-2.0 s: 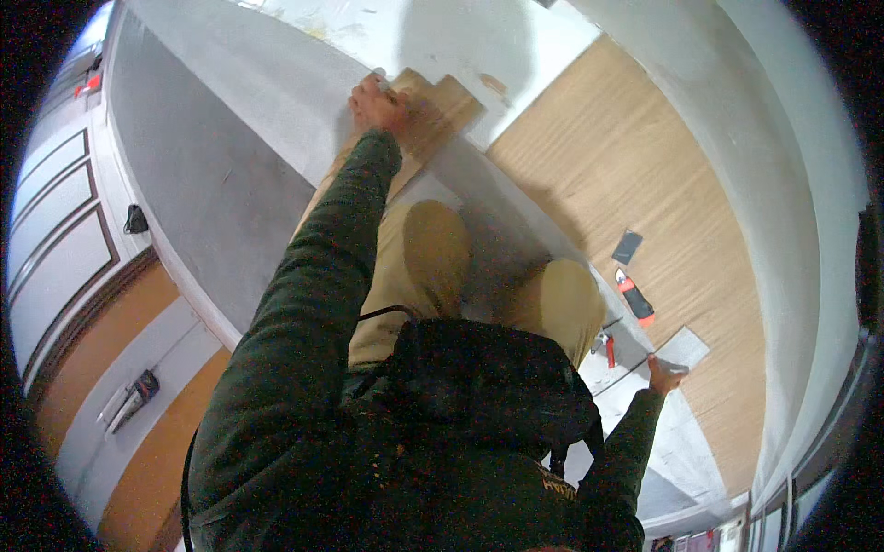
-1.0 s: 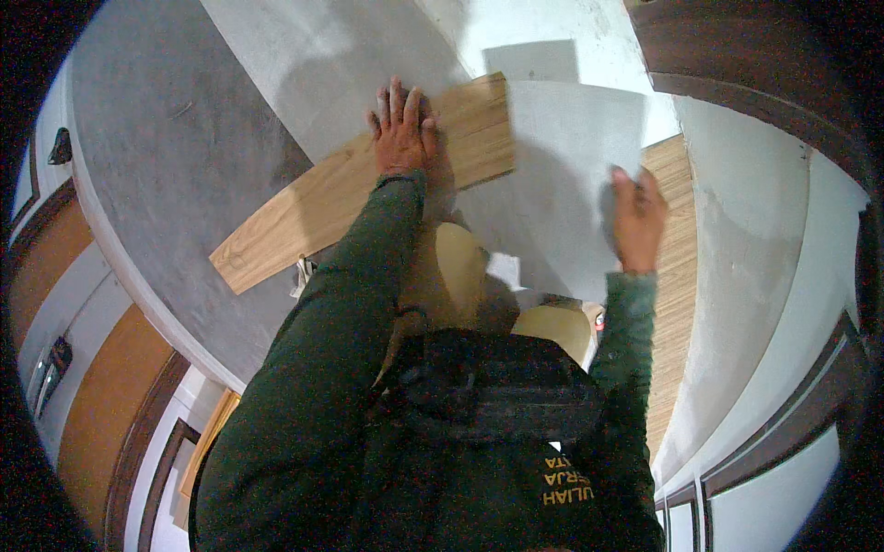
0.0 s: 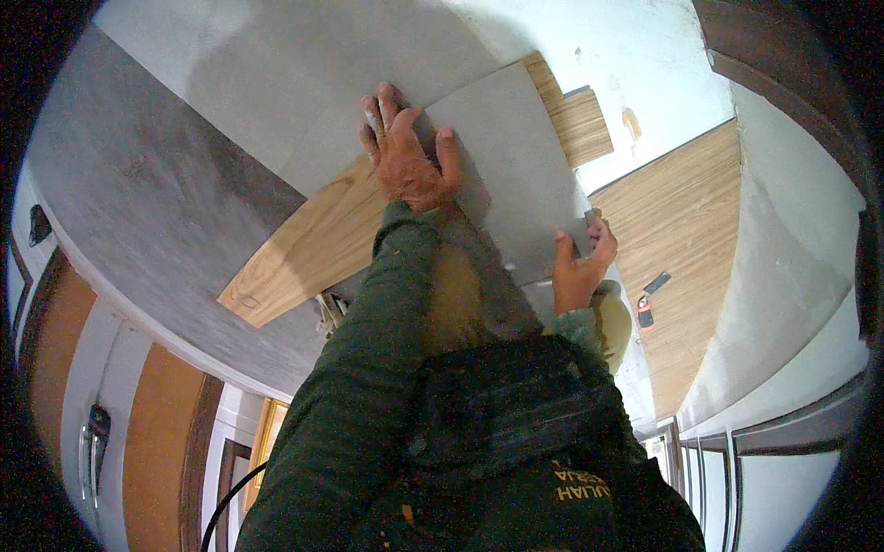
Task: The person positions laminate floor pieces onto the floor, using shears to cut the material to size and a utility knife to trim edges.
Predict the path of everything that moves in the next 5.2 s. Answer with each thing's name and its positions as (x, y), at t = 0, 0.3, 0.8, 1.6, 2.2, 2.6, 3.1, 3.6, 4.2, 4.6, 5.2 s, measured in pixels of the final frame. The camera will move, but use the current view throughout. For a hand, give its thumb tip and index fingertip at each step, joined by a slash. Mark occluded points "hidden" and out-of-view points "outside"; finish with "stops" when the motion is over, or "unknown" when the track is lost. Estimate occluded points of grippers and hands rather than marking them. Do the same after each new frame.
notched wood-grain floor plank: (352, 214) (352, 214) (360, 206) (362, 205) (354, 217) (336, 231) (340, 219) (338, 219) (346, 208) stops
light grey plank offcut: (508, 166) (510, 167) (514, 166) (510, 165) (499, 145) (468, 143) (476, 144) (485, 145) (487, 143) stops
left hand: (447, 132)/(417, 108) (450, 132)/(419, 108) (448, 135)/(425, 111) (463, 134)/(405, 94) (461, 134)/(385, 93) (431, 140)/(360, 108) unknown
right hand: (560, 234)/(596, 220) (553, 245)/(603, 231) (552, 240)/(600, 222) (577, 232)/(603, 228) (565, 153)/(606, 131) (540, 144)/(575, 115) (548, 142)/(581, 117) (566, 220)/(601, 215) (568, 215)/(593, 219) (564, 218)/(592, 219) (569, 212)/(597, 214)

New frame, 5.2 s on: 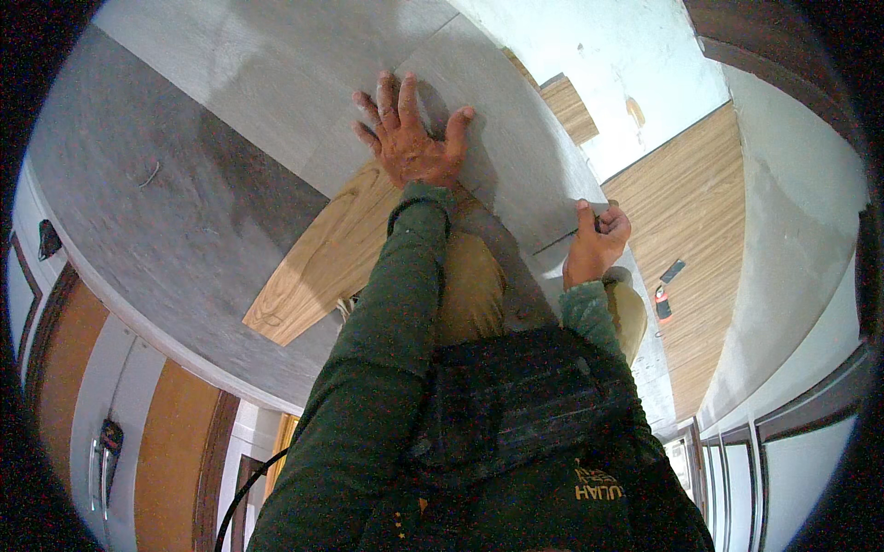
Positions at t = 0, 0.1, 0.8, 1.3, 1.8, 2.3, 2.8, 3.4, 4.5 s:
light grey plank offcut: (504, 135) (505, 136) (507, 136) (513, 133) (509, 132) (507, 137) (522, 138) (507, 154) (528, 127)
orange and black utility knife: (662, 302) (662, 302) (662, 302) (662, 302) (662, 302) (662, 302) (662, 302) (656, 295) (562, 109)
left hand: (471, 112)/(407, 77) (472, 113)/(407, 77) (475, 113)/(412, 76) (477, 112)/(419, 77) (471, 112)/(417, 76) (467, 109)/(423, 75) (490, 95)/(435, 68) (469, 86)/(439, 52) (507, 98)/(474, 61)
right hand: (583, 204)/(609, 206) (583, 204)/(609, 205) (584, 203)/(611, 205) (585, 202)/(613, 206) (585, 202)/(608, 208) (580, 202)/(605, 206) (572, 193)/(596, 194) (652, 294)/(667, 287) (561, 115)/(560, 103)

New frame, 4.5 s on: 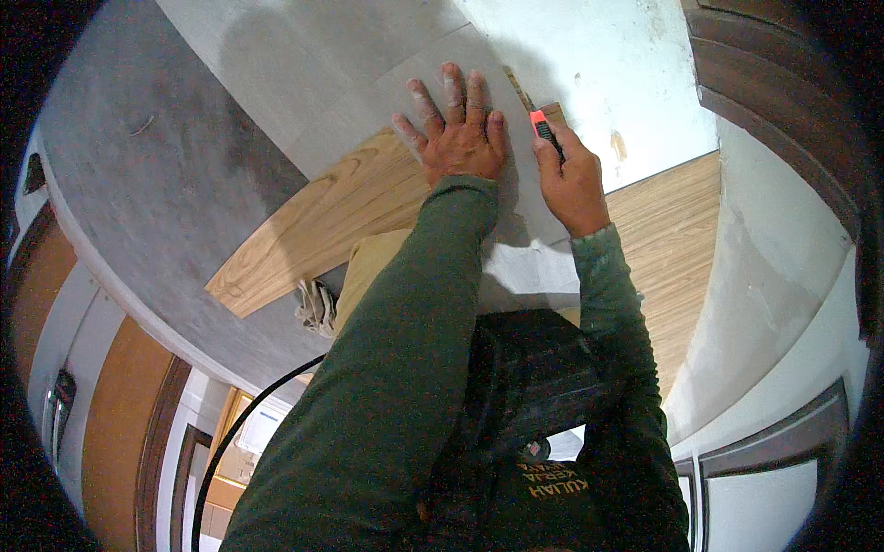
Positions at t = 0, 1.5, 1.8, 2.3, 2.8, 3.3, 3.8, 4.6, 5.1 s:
orange and black utility knife: (546, 134) (535, 120) (532, 116) (531, 114) (532, 119) (533, 125) (536, 129) (535, 137) (620, 211)
right hand: (543, 139)/(545, 128) (529, 128)/(541, 128) (526, 125)/(540, 125) (525, 124)/(541, 125) (529, 129)/(541, 126) (528, 135)/(540, 138) (530, 139)/(543, 143) (528, 148)/(541, 152) (602, 206)/(619, 195)

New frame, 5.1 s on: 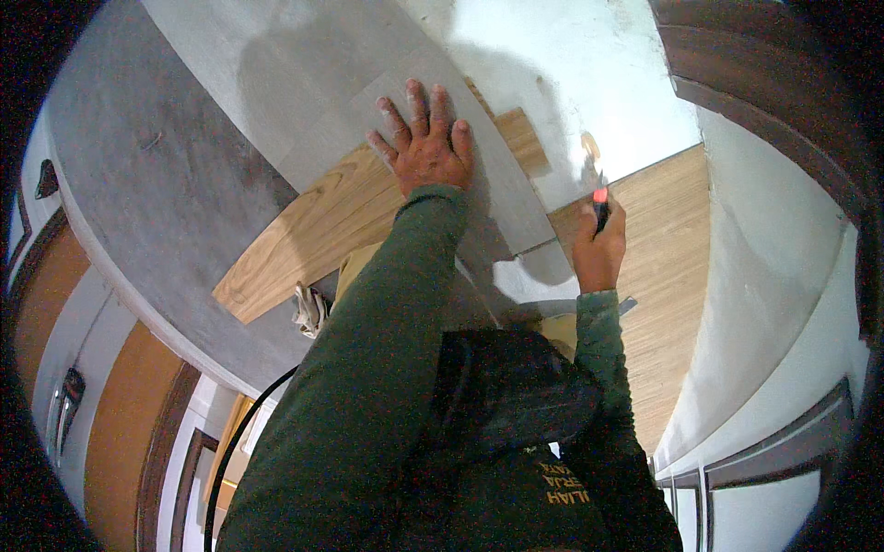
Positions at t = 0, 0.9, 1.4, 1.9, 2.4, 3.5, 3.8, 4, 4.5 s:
notched wood-grain floor plank: (352, 197) (337, 214) (374, 180) (356, 326) outside outside stops
light grey plank offcut: (483, 159) (570, 190) (658, 271) (656, 298) stops
orange and black utility knife: (601, 211) (602, 232) (603, 243) stops
red-handled shears: hidden hidden (573, 351) (578, 344) (633, 409) outside outside outside outside
left hand: (463, 124)/(437, 89) (447, 150)/(401, 100) (390, 101)/(370, 94) (303, 150)/(294, 128) (394, 541)/(371, 531) outside outside outside outside
right hand: (583, 207)/(602, 196) (600, 254)/(615, 250) (639, 315)/(658, 317) (566, 337)/(585, 336) (615, 388)/(636, 370) outside outside outside outside/(475, 536)

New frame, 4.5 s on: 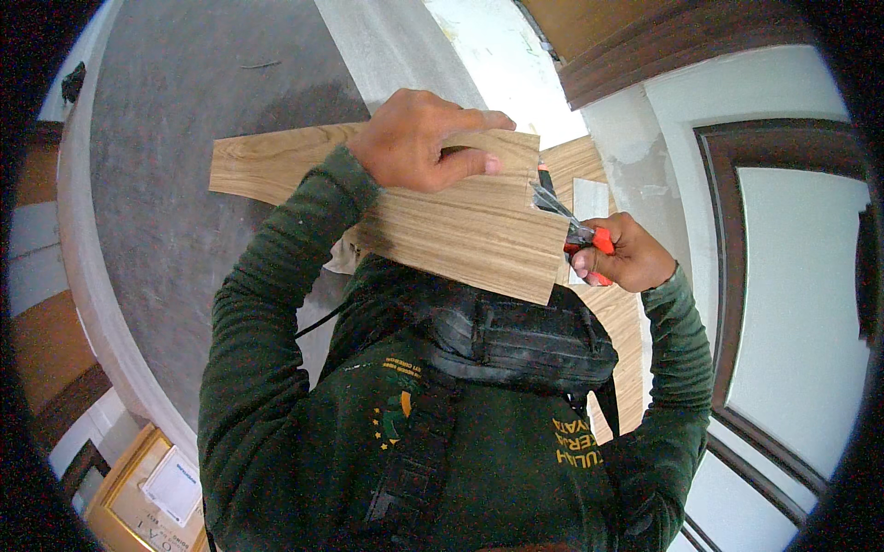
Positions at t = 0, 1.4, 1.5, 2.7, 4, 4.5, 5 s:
notched wood-grain floor plank: (401, 210) (442, 165) (449, 169) (487, 131) (463, 132) (455, 142) (459, 145)
red-handled shears: (580, 232) (608, 197) (606, 223) (567, 324) (540, 330) hidden hidden
left hand: (491, 165)/(505, 125) (530, 123)/(533, 95) (534, 132)/(535, 106) (561, 90)/(550, 76) (547, 105)/(536, 97) (509, 166)/(506, 121) (508, 166)/(504, 122)
right hand: (573, 262)/(564, 251) (598, 205)/(599, 185) (579, 228)/(577, 200) (553, 320)/(570, 325) (528, 341)/(540, 335) (559, 273)/(573, 269) (528, 209)/(544, 196)

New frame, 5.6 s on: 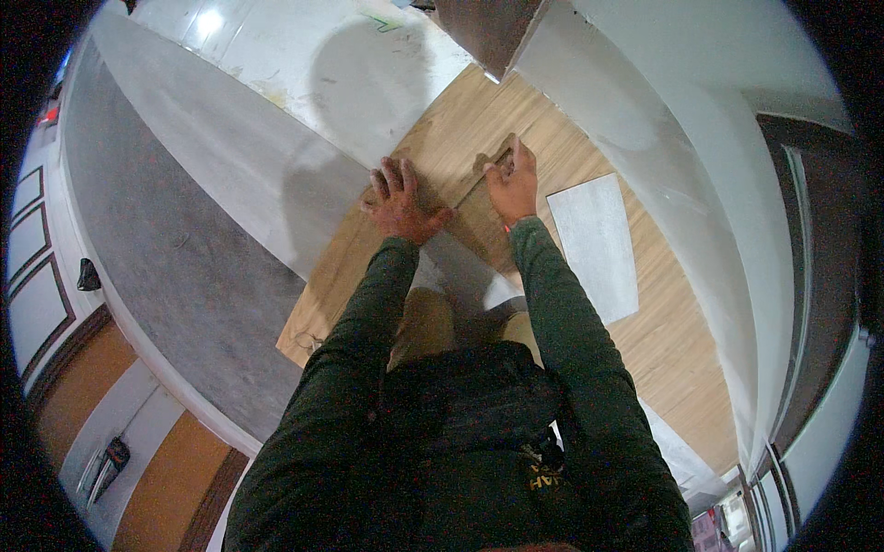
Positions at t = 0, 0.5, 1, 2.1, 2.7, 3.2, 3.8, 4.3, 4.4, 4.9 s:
notched wood-grain floor plank: (362, 237) (367, 246) (369, 238) (369, 224) (368, 218) (371, 215) (369, 224) (375, 209) (377, 208) (369, 207)
left hand: (448, 215)/(405, 161) (448, 219)/(404, 168) (450, 213)/(413, 161) (448, 205)/(407, 153) (449, 204)/(406, 146) (453, 198)/(410, 140) stops

